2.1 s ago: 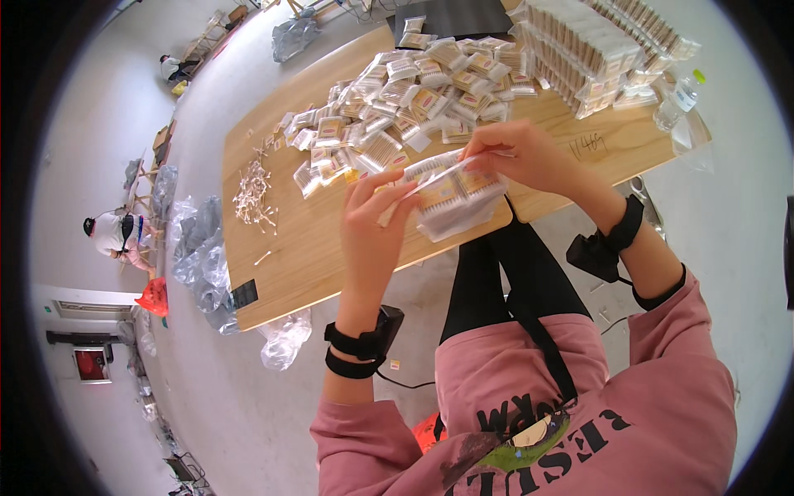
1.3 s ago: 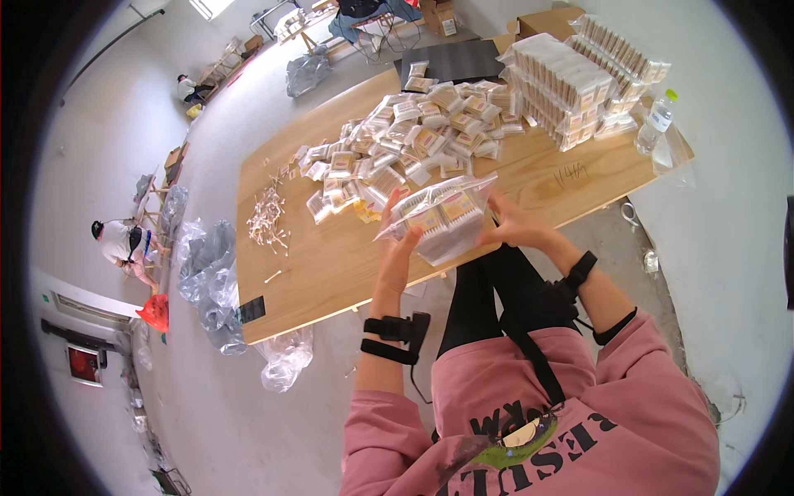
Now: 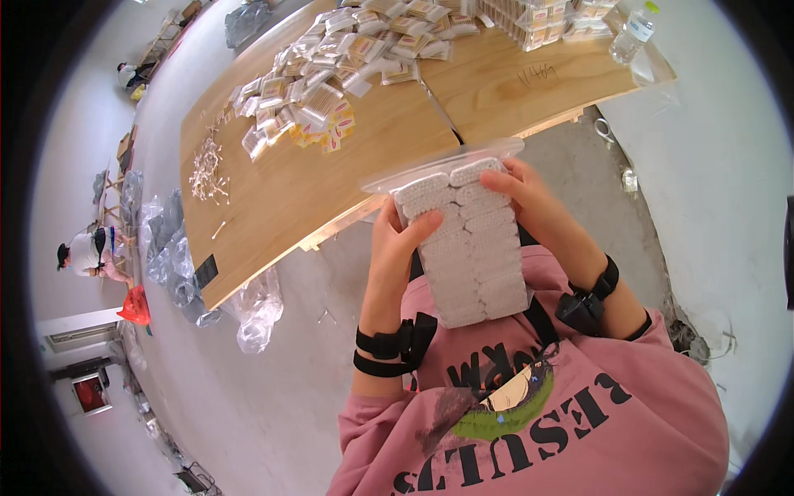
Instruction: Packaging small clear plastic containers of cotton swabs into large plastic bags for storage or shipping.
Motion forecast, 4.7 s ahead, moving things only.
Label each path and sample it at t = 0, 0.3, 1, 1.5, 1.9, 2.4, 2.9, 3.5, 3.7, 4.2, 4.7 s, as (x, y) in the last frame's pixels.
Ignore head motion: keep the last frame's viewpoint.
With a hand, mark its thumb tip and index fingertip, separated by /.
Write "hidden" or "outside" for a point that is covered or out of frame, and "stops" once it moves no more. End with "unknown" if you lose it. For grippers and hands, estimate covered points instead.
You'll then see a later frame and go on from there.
large clear bag filled with cotton swab packs: (466, 243) (459, 234) (463, 230) (467, 226) (559, 216) (541, 221) (492, 198) (515, 135) (509, 97) hidden outside
left hand: (437, 216)/(425, 189) (454, 256)/(438, 220) (466, 285)/(440, 236) (478, 301)/(432, 225) (558, 360)/(568, 283) (545, 270)/(477, 176) (411, 203)/(447, 183) (436, 164)/(467, 144) (445, 153)/(454, 125) (434, 230)/(436, 208) (410, 273)/(414, 259)
right hand: (483, 179)/(468, 168) (489, 239)/(478, 207) (497, 264)/(485, 209) (508, 280)/(495, 212) (537, 232)/(501, 205) (535, 214)/(512, 192) (511, 206)/(513, 145) (580, 205)/(530, 178) (579, 166)/(540, 144) outside outside

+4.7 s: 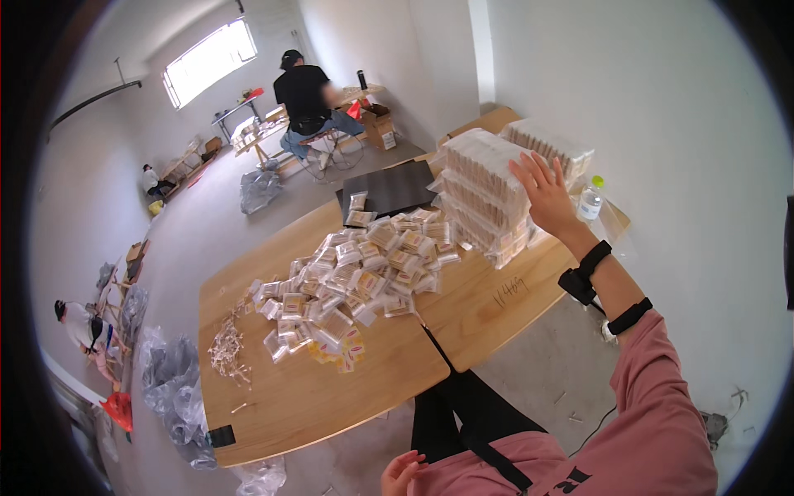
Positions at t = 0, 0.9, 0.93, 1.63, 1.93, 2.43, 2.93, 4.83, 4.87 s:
clear plastic water bottle: (591, 202) (588, 223) (587, 225) outside outside (467, 460) (473, 466) hidden hidden
green bottle cap: (598, 181) (598, 199) (598, 202) outside outside (441, 472) outside hidden hidden
left hand: (416, 465)/(418, 454) (415, 464)/(410, 452) (420, 462)/(414, 449) outside outside (443, 489)/(433, 467) outside/(414, 490) (406, 492)/(396, 479) (407, 492)/(396, 478)
right hand: (531, 197)/(514, 166) (577, 222)/(599, 207) (578, 225)/(600, 210) outside outside (458, 483)/(450, 434) (467, 486)/(451, 443) unknown

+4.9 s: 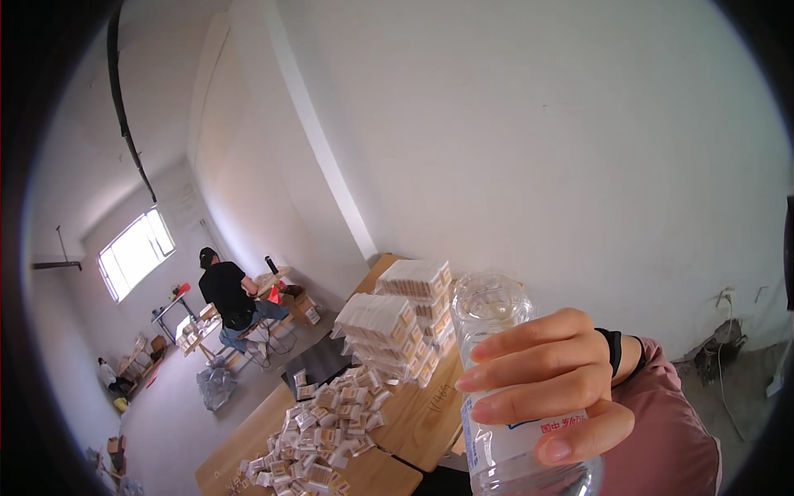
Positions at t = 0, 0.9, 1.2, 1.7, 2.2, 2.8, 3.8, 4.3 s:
clear plastic water bottle: (515, 391) (408, 441) outside outside outside outside (397, 395) (393, 409)
green bottle cap: hidden outside outside outside outside outside (389, 378) (373, 391)
left hand: outside outside outside outside outside outside (435, 446)/(406, 437) (418, 435)/(398, 436)
right hand: (506, 451)/(545, 443) (474, 461)/(462, 442) outside outside outside outside (392, 426)/(389, 398) (473, 358)/(485, 339)

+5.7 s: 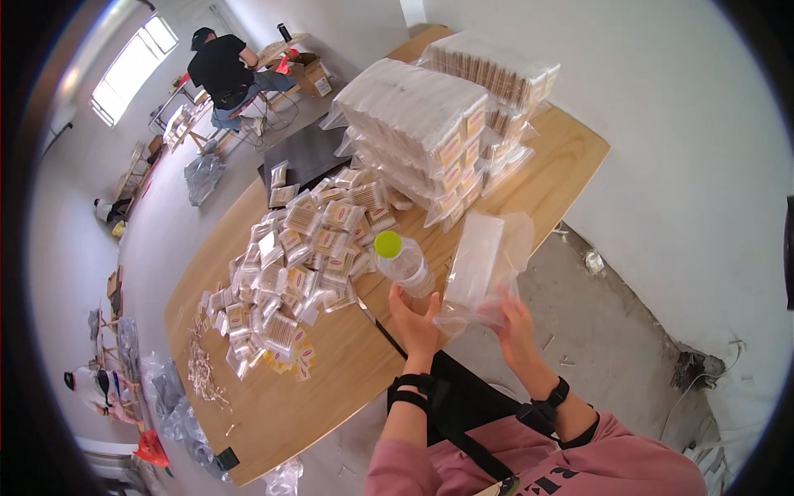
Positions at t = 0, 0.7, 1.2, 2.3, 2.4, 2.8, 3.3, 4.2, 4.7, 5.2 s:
flat clear plastic bag with white strip inside: (481, 267) (465, 348) (427, 417) (412, 432) (415, 432) (396, 414) (328, 356) (333, 367) stops
left hand: (433, 296)/(402, 285) (416, 387)/(405, 386) (423, 454)/(412, 455) (394, 458)/(373, 445) (396, 460)/(383, 452) (377, 437)/(357, 423) (316, 381)/(307, 378) (324, 396)/(326, 401) (325, 395)/(321, 396) (326, 392)/(323, 392)
right hand: (503, 301)/(496, 287) (444, 407)/(432, 386) (474, 374)/(438, 387) (455, 425)/(440, 411) (459, 426)/(444, 411) (448, 400)/(434, 382) (520, 228)/(545, 194) (503, 122)/(536, 90) (502, 78)/(531, 32) (537, 75)/(547, 58)

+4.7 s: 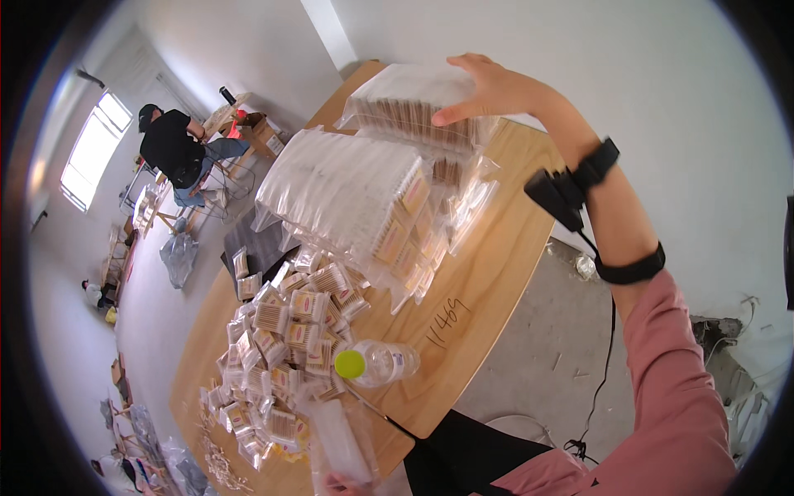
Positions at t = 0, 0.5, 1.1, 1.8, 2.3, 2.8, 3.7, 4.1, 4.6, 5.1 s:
large clear bag filled with cotton swab packs: (341, 190) (341, 190) (341, 190) (341, 190) (341, 190) (341, 190) (341, 190) (341, 190) (338, 180) (554, 183)
large clear bag filled with cotton swab packs: (419, 105) (441, 98) (524, 149) hidden hidden hidden hidden hidden hidden hidden
large clear bag filled with cotton swab packs: (432, 161) (432, 161) (432, 161) (432, 161) (432, 161) (431, 125) (456, 120) stops
right hand: (440, 118)/(465, 49) (482, 102)/(491, 73) (546, 153)/(540, 153) (493, 164)/(503, 148) (441, 189)/(487, 119) (457, 148)/(478, 106) (489, 149)/(496, 116) (366, 277)/(416, 144) (380, 229)/(408, 136) (598, 206)/(597, 188)

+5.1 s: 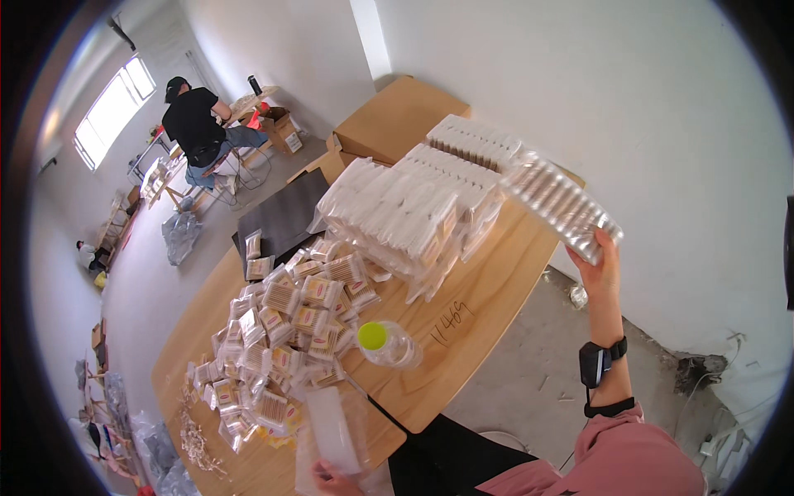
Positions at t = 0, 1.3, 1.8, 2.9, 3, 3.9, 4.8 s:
large clear bag filled with cotton swab packs: (390, 211) (390, 211) (390, 211) (521, 110) (524, 100) (467, 117) (467, 117)
large clear bag filled with cotton swab packs: (391, 248) (391, 248) (391, 248) (391, 248) (391, 248) (391, 248) (411, 215)
left hand: (331, 464)/(329, 462) (332, 481)/(328, 481) (332, 476)/(326, 472) (330, 472)/(325, 469) (330, 473)/(325, 470) (333, 476)/(327, 475) (329, 466)/(328, 467)
right hand: (597, 230)/(598, 215) (526, 152)/(528, 148) (433, 281)/(453, 180) (567, 122)/(566, 124) (563, 112)/(570, 107) (447, 240)/(431, 221) (397, 285)/(393, 257)

